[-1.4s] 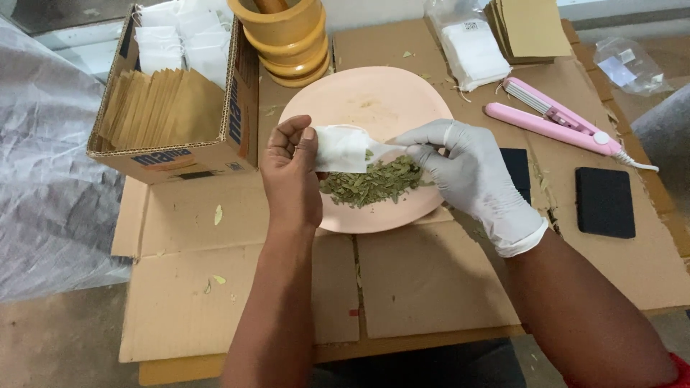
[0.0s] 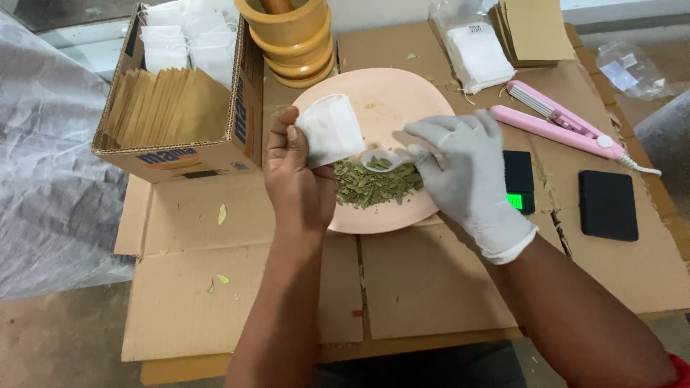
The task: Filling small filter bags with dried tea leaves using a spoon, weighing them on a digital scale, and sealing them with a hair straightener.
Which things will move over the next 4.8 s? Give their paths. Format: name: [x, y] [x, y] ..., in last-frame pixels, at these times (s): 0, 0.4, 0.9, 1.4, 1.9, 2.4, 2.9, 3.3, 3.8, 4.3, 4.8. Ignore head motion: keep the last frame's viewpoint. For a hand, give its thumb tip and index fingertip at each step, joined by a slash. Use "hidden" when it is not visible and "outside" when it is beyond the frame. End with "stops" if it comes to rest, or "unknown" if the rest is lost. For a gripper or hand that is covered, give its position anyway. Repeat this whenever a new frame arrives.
white filter tea bag: [330, 130] [377, 134] [394, 154] [400, 152] [396, 157] [397, 157] [395, 161] [397, 160] [481, 147] [535, 160] [519, 162]
white plastic spoon: [397, 161] [390, 164] hidden hidden hidden hidden hidden hidden [418, 160] [431, 160] [432, 161]
left hand: [289, 130]/[292, 115] [335, 140]/[336, 128] [389, 153]/[377, 137] [387, 149]/[386, 149] [383, 149]/[382, 148] [379, 146]/[381, 147] [384, 150]/[381, 152] [386, 153]/[381, 149] [388, 154]/[386, 143] stops
right hand: [406, 150]/[403, 133] [403, 138]/[407, 119] [417, 135]/[413, 125] [406, 143]/[413, 113] [399, 146]/[405, 114] [405, 138]/[408, 116] [402, 144]/[402, 117] [410, 143]/[407, 117] [504, 121]/[508, 82] [551, 141]/[536, 117] [520, 147]/[519, 114]

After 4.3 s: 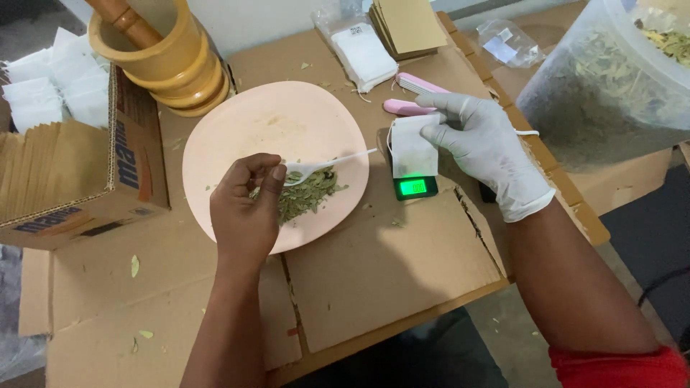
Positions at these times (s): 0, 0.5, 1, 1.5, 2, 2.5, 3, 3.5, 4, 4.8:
right hand: [422, 127]/[402, 107] [406, 135]/[398, 105] [432, 120]/[430, 98] [441, 113]/[437, 95] [441, 115]/[435, 97] [439, 116]/[434, 98] [438, 117]/[433, 99] [438, 118]/[432, 100] [435, 120]/[430, 103] [433, 121]/[426, 100]

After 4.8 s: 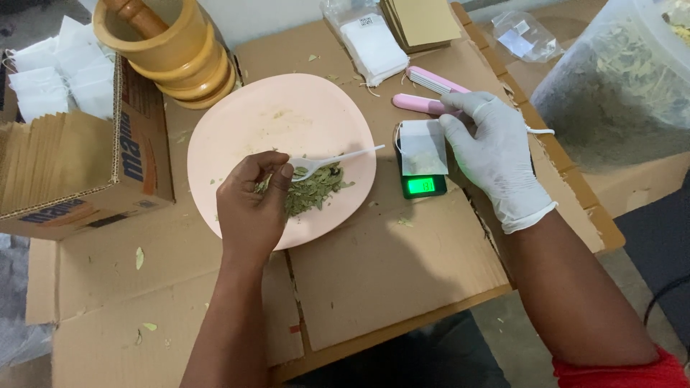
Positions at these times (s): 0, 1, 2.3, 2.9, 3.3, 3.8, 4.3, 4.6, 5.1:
white filter tea bag: [423, 148] [423, 147] [419, 136] [265, 151] [240, 152] [240, 150] [255, 155] [266, 161] [277, 167]
white plastic spoon: [330, 161] [330, 160] [327, 161] [319, 163] [315, 165] [312, 153] [306, 115] [303, 127] [301, 149]
left hand: [284, 164]/[284, 157] [285, 165]/[286, 157] [284, 165]/[279, 155] [272, 166]/[257, 148] [226, 158]/[220, 163] [219, 156]/[222, 157] [237, 162]/[237, 159] [249, 167]/[251, 167] [257, 169]/[262, 160]
right hand: [446, 117]/[438, 95] [430, 124]/[425, 105] [437, 117]/[436, 88] [269, 129]/[268, 107] [330, 158]/[327, 150] [327, 154]/[332, 152] [326, 119]/[314, 114] [324, 127]/[319, 127] [314, 146]/[310, 148]

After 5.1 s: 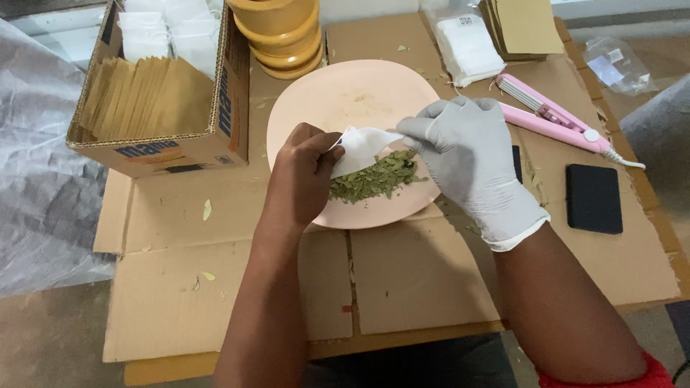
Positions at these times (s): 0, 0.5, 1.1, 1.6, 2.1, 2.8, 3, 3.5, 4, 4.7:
white filter tea bag: [354, 151] [342, 148] [351, 140] [354, 141] [352, 139] [347, 133] [349, 131] [352, 136] [351, 129] [343, 126]
left hand: [338, 148]/[344, 141] [326, 154]/[326, 111] [329, 148]/[330, 124] [330, 147]/[334, 119] [328, 141]/[329, 113] [323, 137]/[321, 109] [325, 133]/[324, 107] [323, 130]/[326, 104] [322, 130]/[323, 100] [318, 129]/[316, 101]
right hand: [406, 135]/[400, 138] [406, 137]/[403, 142] [406, 133]/[402, 139] [396, 141]/[388, 142] [391, 144]/[383, 141] [390, 138]/[382, 133] [389, 137]/[382, 131] [387, 138]/[378, 134] [387, 136]/[382, 130] [394, 132]/[386, 129]

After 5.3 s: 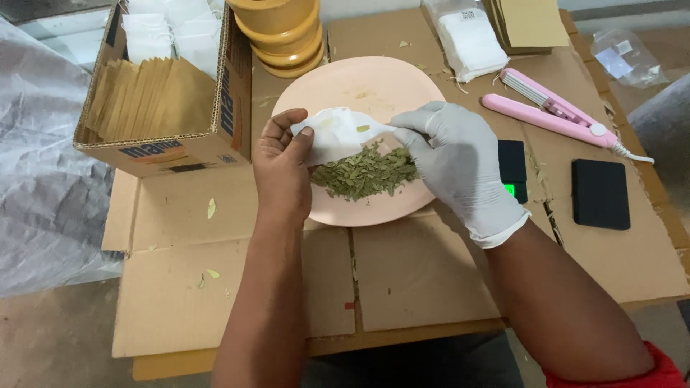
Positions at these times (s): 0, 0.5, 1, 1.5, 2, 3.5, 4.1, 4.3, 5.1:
white filter tea bag: [327, 137] [332, 141] [335, 148] [334, 149] [335, 151] [339, 155] [356, 157] [363, 162] [344, 154]
white plastic spoon: [383, 128] [383, 128] [380, 132] [380, 132] [377, 135] [381, 132] [378, 117] [371, 127] [388, 112]
left hand: [307, 131]/[304, 116] [320, 127]/[316, 118] [318, 124]/[316, 123] [317, 124]/[315, 126] [321, 122]/[320, 118] [334, 134]/[332, 132] [356, 142]/[354, 148] [361, 144]/[356, 153] [339, 137]/[341, 137]
right hand: [399, 129]/[388, 128] [396, 127]/[388, 128] [390, 135]/[381, 131] [389, 134]/[381, 127] [387, 140]/[378, 130] [394, 133]/[386, 125] [392, 130]/[385, 112] [381, 144]/[379, 117] [396, 129]/[396, 104]

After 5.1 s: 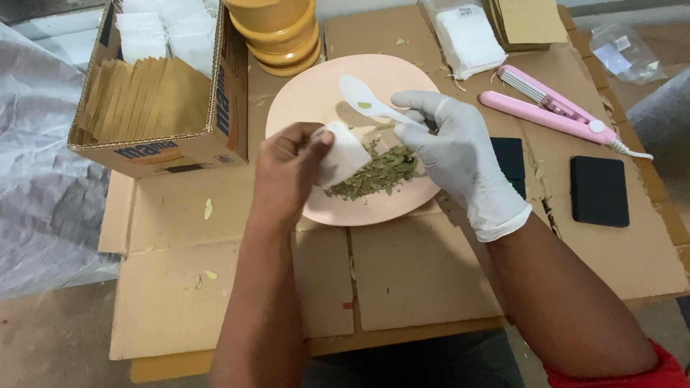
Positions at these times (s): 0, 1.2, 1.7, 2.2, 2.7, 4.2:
white filter tea bag: [341, 154] [368, 138] [373, 150] [370, 144] [370, 146] [512, 148]
white plastic spoon: [385, 111] hidden hidden hidden hidden [396, 154]
left hand: [335, 137]/[338, 137] [364, 142]/[358, 130] [360, 142]/[359, 130] [354, 139]/[353, 133] [358, 141]/[358, 135] [370, 146]/[369, 140]
right hand: [392, 128]/[392, 103] [380, 125]/[385, 96] [378, 136]/[382, 100] [376, 129]/[380, 95] [380, 128]/[382, 95] [534, 134]/[505, 100]

